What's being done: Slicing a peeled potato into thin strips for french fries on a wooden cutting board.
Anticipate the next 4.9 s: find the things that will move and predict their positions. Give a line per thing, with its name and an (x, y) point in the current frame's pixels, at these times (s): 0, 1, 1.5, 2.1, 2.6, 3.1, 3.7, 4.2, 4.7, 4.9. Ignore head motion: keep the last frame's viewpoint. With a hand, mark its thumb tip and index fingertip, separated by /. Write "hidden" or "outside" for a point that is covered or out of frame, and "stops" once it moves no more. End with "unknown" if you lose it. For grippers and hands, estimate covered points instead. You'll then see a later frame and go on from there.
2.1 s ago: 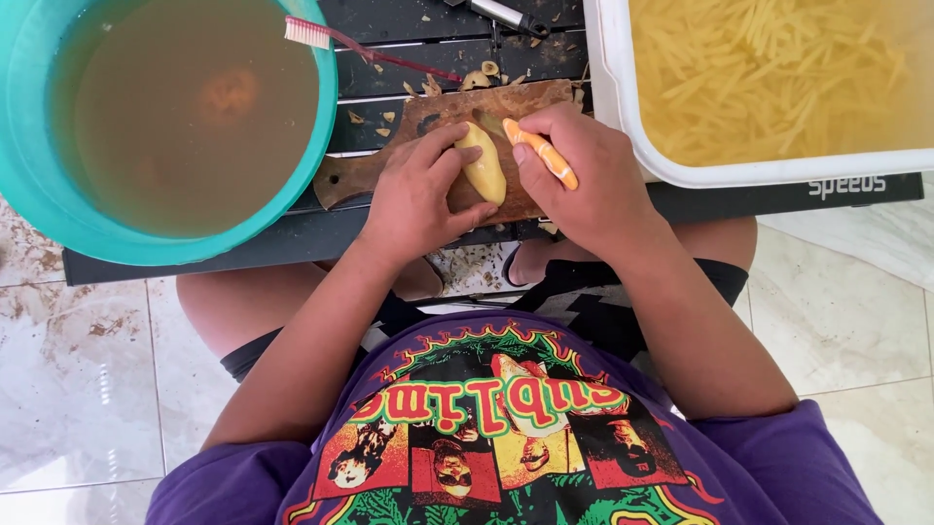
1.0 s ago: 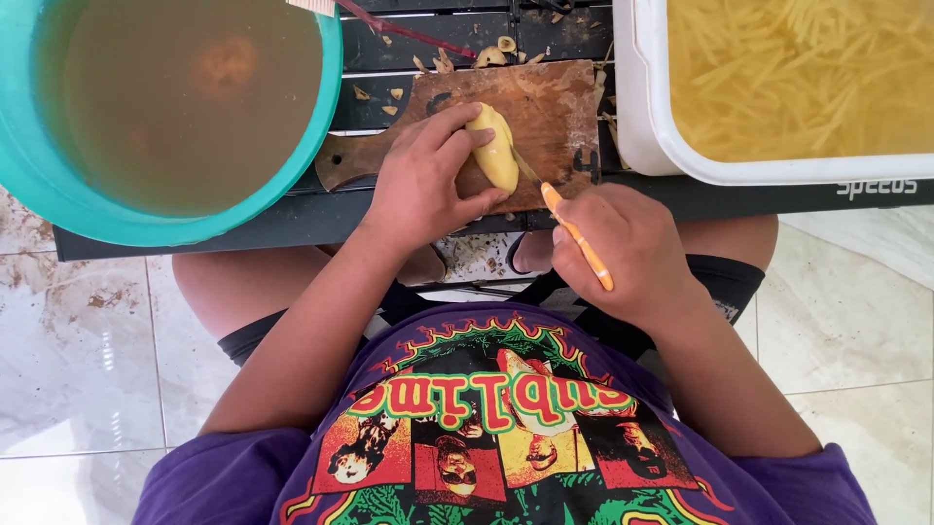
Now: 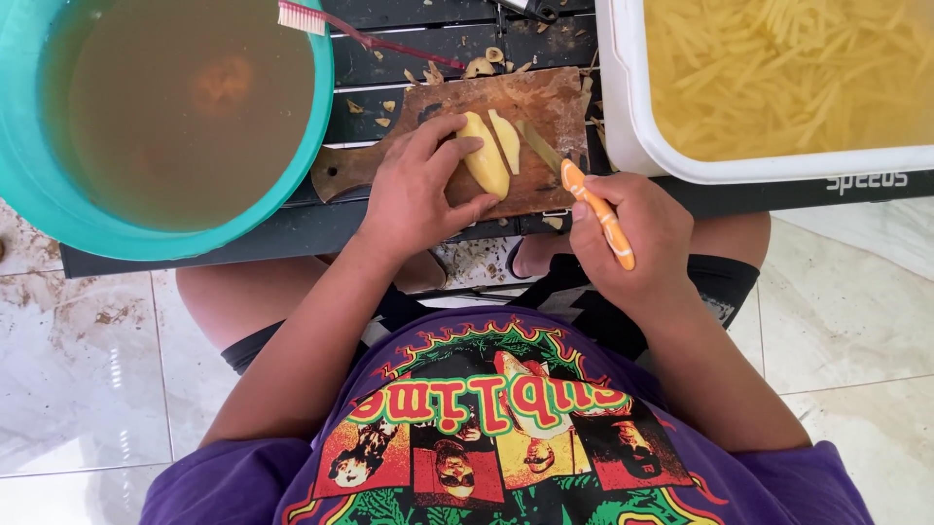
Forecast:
orange-handled knife: (579, 187) (515, 143) (534, 198) (582, 251) (591, 214) (555, 206) (507, 124) (501, 129) (503, 98) (503, 96)
left hand: (493, 198)/(476, 145) (491, 201)/(471, 146) (491, 199)/(472, 146) (490, 200)/(470, 146) (491, 203)/(469, 147) (484, 191)/(471, 151) (479, 178)/(466, 149) (499, 196)/(466, 143) (488, 198)/(464, 145) (486, 198)/(465, 144)
right hand: (582, 201)/(589, 183) (516, 157)/(525, 149) (539, 219)/(544, 205) (588, 272)/(592, 259) (592, 238)/(606, 218) (555, 225)/(562, 203) (502, 126)/(512, 116) (496, 136)/(508, 121) (497, 92)/(503, 90) (498, 89)/(503, 89)

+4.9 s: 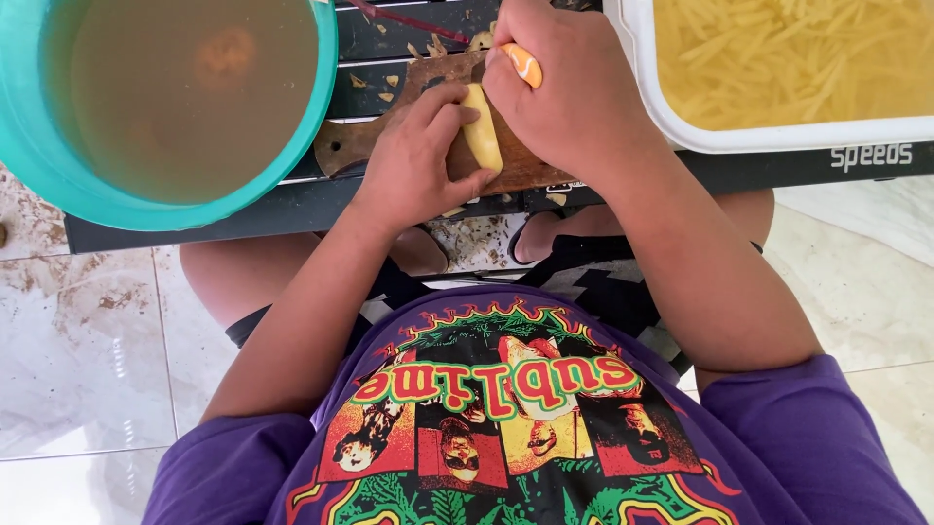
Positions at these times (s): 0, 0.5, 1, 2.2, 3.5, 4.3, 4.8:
orange-handled knife: (509, 61) (496, 61) (498, 69) (505, 75) (512, 189) (547, 216) (604, 205)
peeled potato: (480, 128) (480, 134) (477, 136) (478, 132) (474, 129) (473, 130) (468, 146)
left hand: (490, 173)/(469, 116) (494, 174)/(462, 122) (480, 169)/(471, 117) (476, 166)/(464, 121) (476, 165)/(464, 117) (474, 165)/(466, 117) (468, 154)/(481, 139)
right hand: (504, 54)/(509, 54) (489, 57)/(498, 55) (488, 62)/(499, 58) (496, 67)/(512, 71) (512, 208)/(523, 196) (550, 247)/(561, 225) (613, 233)/(629, 213)

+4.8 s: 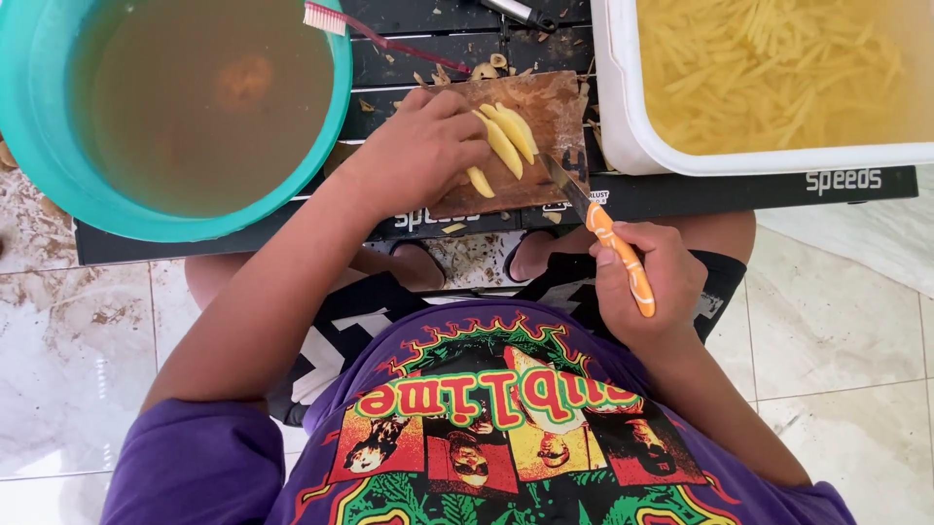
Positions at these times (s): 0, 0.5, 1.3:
orange-handled knife: (598, 223) (608, 227) (619, 213)
peeled potato: (471, 168) (519, 90) (553, 96)
left hand: (471, 175)/(483, 161) (518, 110)/(512, 90) (482, 162)/(491, 131)
right hand: (607, 248)/(621, 230) (618, 251)/(631, 234) (630, 245)/(624, 226)

